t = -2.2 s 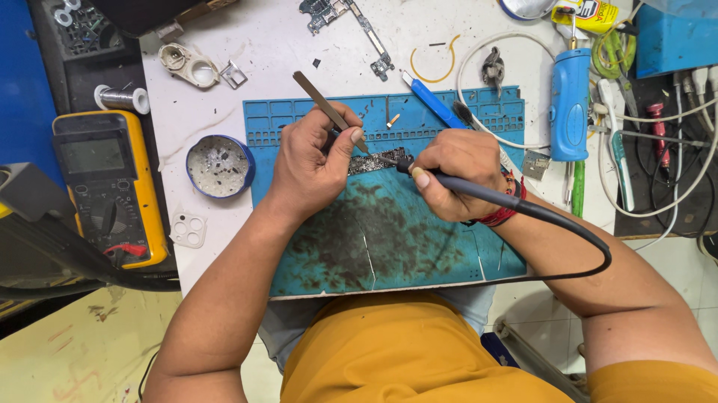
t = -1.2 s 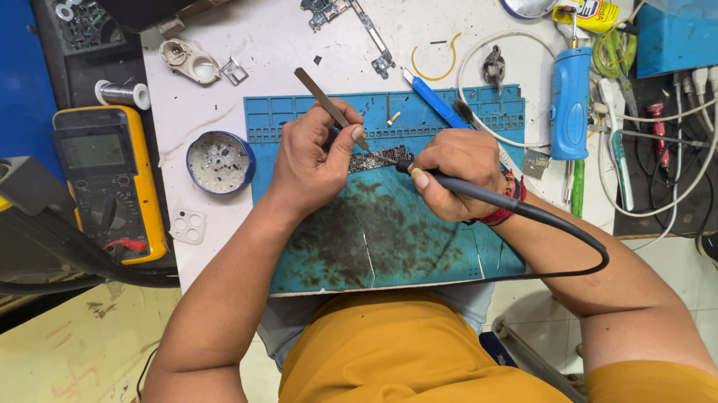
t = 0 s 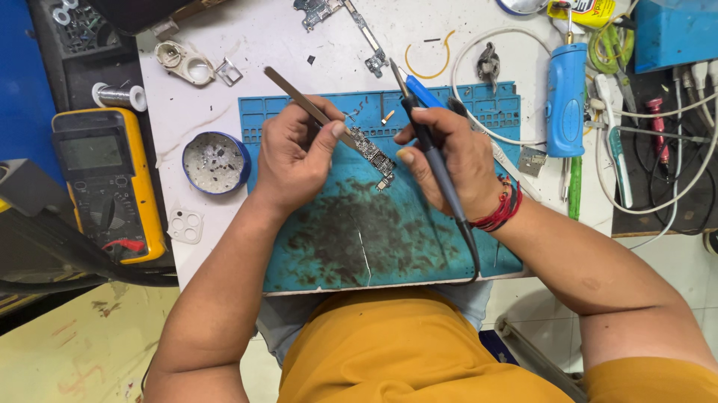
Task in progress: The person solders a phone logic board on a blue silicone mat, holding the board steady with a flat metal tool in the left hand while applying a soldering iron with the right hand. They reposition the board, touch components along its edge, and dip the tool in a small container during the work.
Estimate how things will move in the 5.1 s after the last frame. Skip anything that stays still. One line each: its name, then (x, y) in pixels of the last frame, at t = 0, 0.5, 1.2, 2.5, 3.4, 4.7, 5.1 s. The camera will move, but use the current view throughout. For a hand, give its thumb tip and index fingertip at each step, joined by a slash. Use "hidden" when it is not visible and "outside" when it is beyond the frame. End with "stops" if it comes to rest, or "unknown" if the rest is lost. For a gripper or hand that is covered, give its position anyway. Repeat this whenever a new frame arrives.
grey corded soldering iron: (431, 152) (447, 178) (444, 175) stops
right hand: (403, 154)/(413, 120) (409, 167)/(408, 166) (405, 168)/(406, 166) (407, 169)/(407, 171) (406, 168)/(404, 168) (405, 162)/(408, 162) (405, 162)/(409, 163)

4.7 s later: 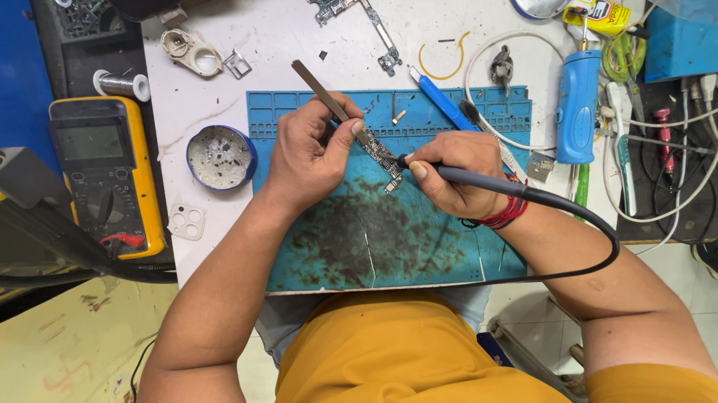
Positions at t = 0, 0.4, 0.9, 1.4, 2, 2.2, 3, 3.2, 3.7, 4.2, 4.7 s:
flat metal tweezers: (328, 101) (328, 101) (328, 102) (329, 101) (329, 101) (329, 102) (338, 81) (350, 68) (355, 82) stops
left hand: (358, 122)/(356, 119) (358, 122)/(356, 121) (357, 123)/(355, 119) (358, 123)/(356, 120) (358, 122)/(356, 119) (358, 123)/(356, 119) (362, 101)/(357, 95) (373, 92)/(370, 87) (372, 109)/(370, 104) stops

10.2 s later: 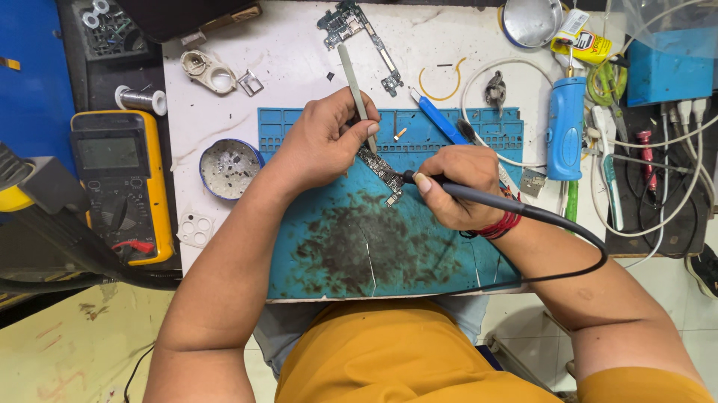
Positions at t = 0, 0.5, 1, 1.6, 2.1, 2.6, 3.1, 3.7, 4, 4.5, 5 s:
grey corded soldering iron: (454, 190) (453, 190) (452, 192) (455, 187) (458, 188) (460, 190) (461, 190) (460, 193) (463, 190) (478, 184) (464, 187)
right hand: (419, 179)/(425, 181) (419, 178)/(426, 180) (418, 179)/(425, 179) (420, 176)/(427, 176) (424, 174)/(430, 176) (426, 176)/(432, 178) (427, 174)/(433, 178) (425, 177)/(433, 179) (429, 172)/(434, 172) (438, 165)/(447, 163) (426, 172)/(437, 175)

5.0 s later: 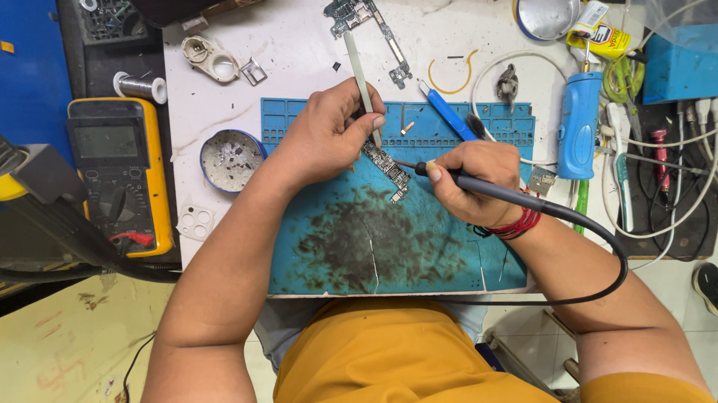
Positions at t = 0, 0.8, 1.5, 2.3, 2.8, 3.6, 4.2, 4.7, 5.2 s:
grey corded soldering iron: (471, 184) (464, 187) (464, 188) (490, 177) (465, 186) (462, 189) (462, 189) (461, 192) (425, 183)
right hand: (432, 167)/(443, 171) (426, 171)/(437, 173) (425, 172)/(436, 173) (449, 163)/(451, 153) (426, 176)/(426, 172) (425, 179)/(426, 176) (425, 180)/(425, 176) (427, 178)/(428, 176) (396, 189)/(406, 153)

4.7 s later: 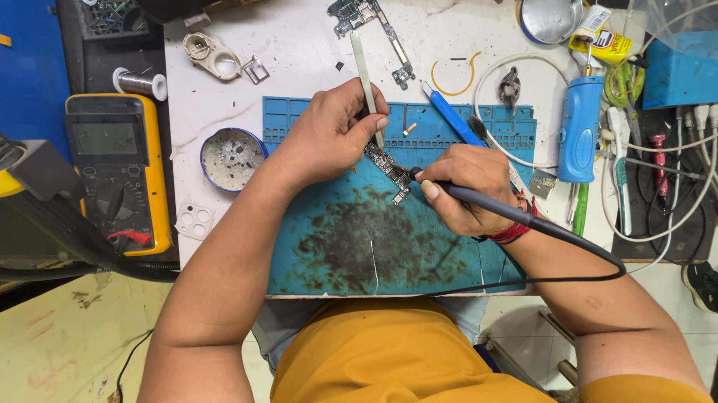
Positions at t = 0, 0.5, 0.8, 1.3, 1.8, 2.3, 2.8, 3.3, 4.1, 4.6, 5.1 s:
grey corded soldering iron: (462, 194) (426, 184) (426, 179) (475, 186) (456, 196) (452, 199) (447, 207) stops
right hand: (429, 180)/(429, 178) (397, 190)/(408, 154) (406, 172)/(411, 142) (434, 171)/(439, 160) (422, 183)/(425, 177) (421, 186)/(422, 180) (419, 192)/(419, 184) stops

